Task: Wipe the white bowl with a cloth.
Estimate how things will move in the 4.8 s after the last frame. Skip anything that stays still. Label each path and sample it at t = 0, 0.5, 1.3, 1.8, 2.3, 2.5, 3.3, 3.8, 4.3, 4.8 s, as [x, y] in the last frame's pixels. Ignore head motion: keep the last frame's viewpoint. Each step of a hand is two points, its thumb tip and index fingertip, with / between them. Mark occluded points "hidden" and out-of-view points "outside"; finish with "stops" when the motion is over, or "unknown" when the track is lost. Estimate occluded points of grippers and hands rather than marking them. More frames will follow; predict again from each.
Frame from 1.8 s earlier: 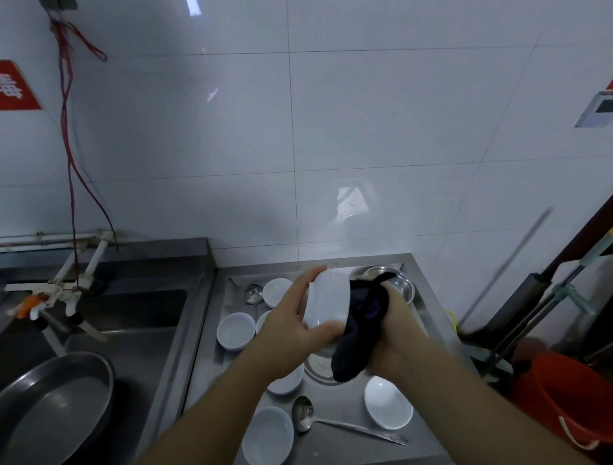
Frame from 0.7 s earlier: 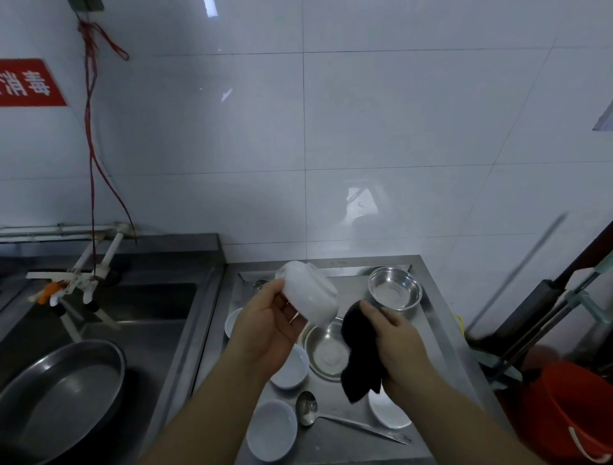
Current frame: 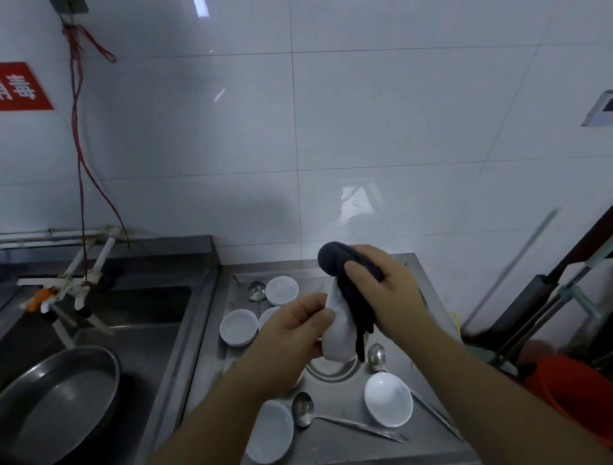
dark cloth: [351, 283] [373, 312] [380, 306] [380, 307] [380, 312] [381, 312] [420, 345] [457, 369] [463, 362] [439, 342]
white bowl: [339, 321] [346, 288] [353, 282] [358, 280] [358, 285] [356, 283] [390, 308] [420, 345] [430, 337] [411, 327]
left hand: [329, 307]/[346, 301] [330, 288]/[342, 276] [348, 304]/[360, 287] [353, 308]/[362, 295] [359, 314]/[365, 308] [362, 315]/[357, 317] [400, 337]/[396, 337] [393, 348]/[397, 348] [405, 337]/[411, 336] [390, 325]/[387, 325]
right hand: [349, 267]/[337, 256] [369, 266]/[347, 274] [369, 263]/[356, 285] [375, 262]/[360, 282] [374, 273]/[362, 291] [382, 273]/[364, 280] [409, 306]/[405, 314] [442, 342]/[437, 344] [450, 348]/[454, 344] [430, 335]/[434, 333]

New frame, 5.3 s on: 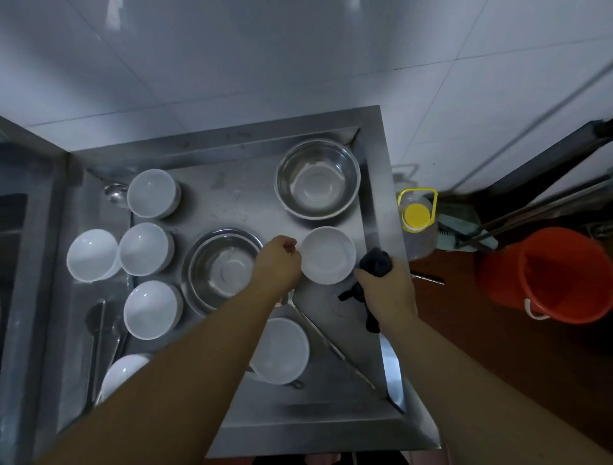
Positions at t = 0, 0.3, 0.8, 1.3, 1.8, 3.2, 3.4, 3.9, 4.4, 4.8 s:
dark cloth: [370, 283] [354, 323] [322, 355] [190, 349] outside hidden outside outside outside outside
white bowl: [279, 351] [279, 351] [285, 350] [193, 316] outside outside outside outside outside outside
left hand: [293, 252]/[293, 241] [256, 316]/[254, 304] [256, 352]/[261, 343] [167, 338]/[177, 329] outside unknown
right hand: [358, 272]/[371, 267] [342, 319]/[357, 307] [302, 352]/[321, 327] [171, 358]/[179, 316] outside unknown

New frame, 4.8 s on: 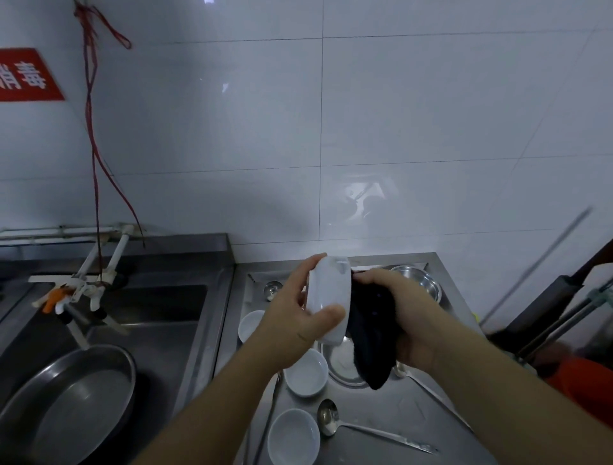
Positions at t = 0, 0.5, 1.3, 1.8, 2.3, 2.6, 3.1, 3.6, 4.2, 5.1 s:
dark cloth: [373, 328] [379, 316] [382, 290] [367, 278] [392, 305] [395, 302] [384, 312] [389, 307] [389, 310] [384, 303]
white bowl: [329, 299] [346, 278] [327, 305] [354, 316] [365, 295] [365, 296] [366, 284] [364, 283] [369, 281] [357, 290]
left hand: [343, 309]/[328, 258] [310, 268]/[332, 284] [322, 290]/[327, 286] [351, 308]/[361, 307] [353, 288]/[363, 283] [362, 301]/[372, 269] [368, 287]/[374, 268] [352, 282]/[364, 264] [368, 293]/[376, 273] [368, 312]/[369, 318]
right hand: [348, 276]/[331, 289] [371, 257]/[346, 265] [382, 265]/[383, 256] [361, 272]/[354, 257] [385, 265]/[367, 274] [382, 263]/[369, 271] [379, 270]/[356, 276] [383, 269]/[363, 274] [381, 274]/[364, 278] [375, 263]/[370, 271]

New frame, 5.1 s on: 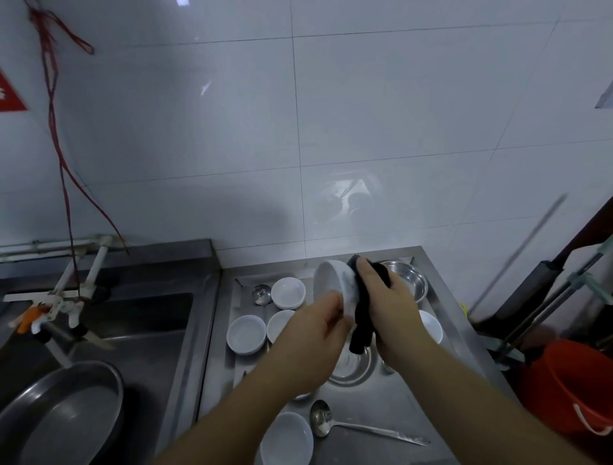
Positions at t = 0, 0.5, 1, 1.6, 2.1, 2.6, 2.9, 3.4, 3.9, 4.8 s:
dark cloth: [364, 302] [379, 336] [428, 344] [486, 337] [475, 328] [451, 323] [452, 322] [441, 320] [356, 385] [329, 442]
white bowl: [336, 291] [349, 310] [393, 313] [445, 321] [440, 322] [424, 321] stops
left hand: [348, 313]/[350, 319] [337, 313]/[343, 295] [360, 317]/[367, 310] [422, 320]/[422, 311] [418, 324]/[419, 321] [405, 324]/[405, 320] [402, 325]/[400, 321] [379, 339]/[375, 336] [291, 431]/[287, 418] [266, 457]/[264, 449]
right hand: [353, 263]/[348, 271] [365, 298]/[358, 305] [419, 300]/[401, 309] [465, 323]/[472, 319] [458, 321]/[471, 316] [444, 321]/[449, 318] [443, 319]/[449, 315] [435, 324]/[438, 316] [358, 389]/[357, 385] [324, 451]/[323, 432]

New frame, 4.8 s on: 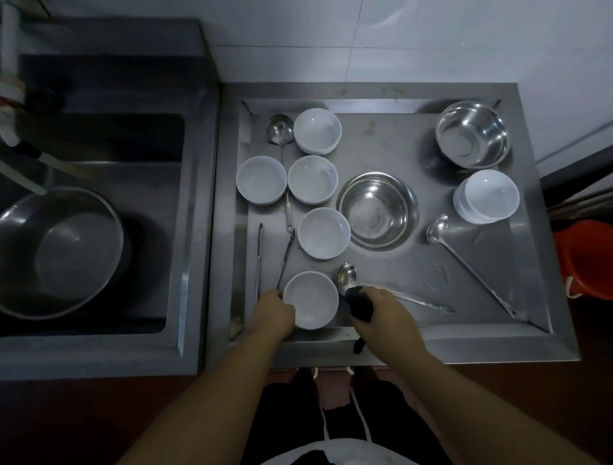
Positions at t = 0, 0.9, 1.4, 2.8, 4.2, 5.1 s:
dark cloth: [359, 309] [303, 205] [306, 159] [328, 117] [373, 226] [337, 244]
white bowl: [310, 300] [286, 207] [272, 156] [215, 124] [298, 181] [284, 117]
left hand: [287, 308]/[284, 298] [274, 209]/[288, 204] [226, 108]/[300, 124] unknown
right hand: [354, 316]/[353, 299] [296, 214]/[293, 171] [283, 173]/[278, 91] [322, 41]/[294, 2] [354, 100]/[295, 122] [364, 123]/[314, 160]

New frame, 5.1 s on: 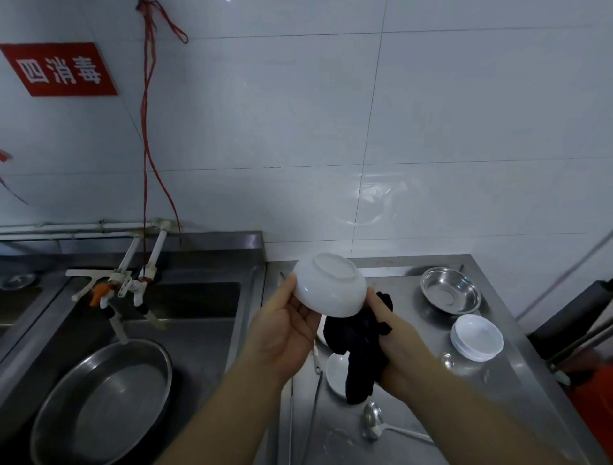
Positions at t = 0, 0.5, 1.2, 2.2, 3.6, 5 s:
dark cloth: [360, 345] [357, 276] [372, 256] [378, 303] [371, 278] [460, 368]
white bowl: [329, 284] [335, 303] [335, 297] [343, 292] [339, 287] [431, 326]
left hand: [294, 277]/[313, 274] [333, 288]/[344, 283] [320, 297]/[336, 287] [328, 279]/[333, 259] [345, 299]/[349, 288] [391, 321]/[399, 320]
right hand: [365, 286]/[344, 303] [344, 278]/[345, 254] [365, 234]/[359, 240] [370, 268]/[354, 266] [371, 260]/[361, 254] [466, 313]/[442, 322]

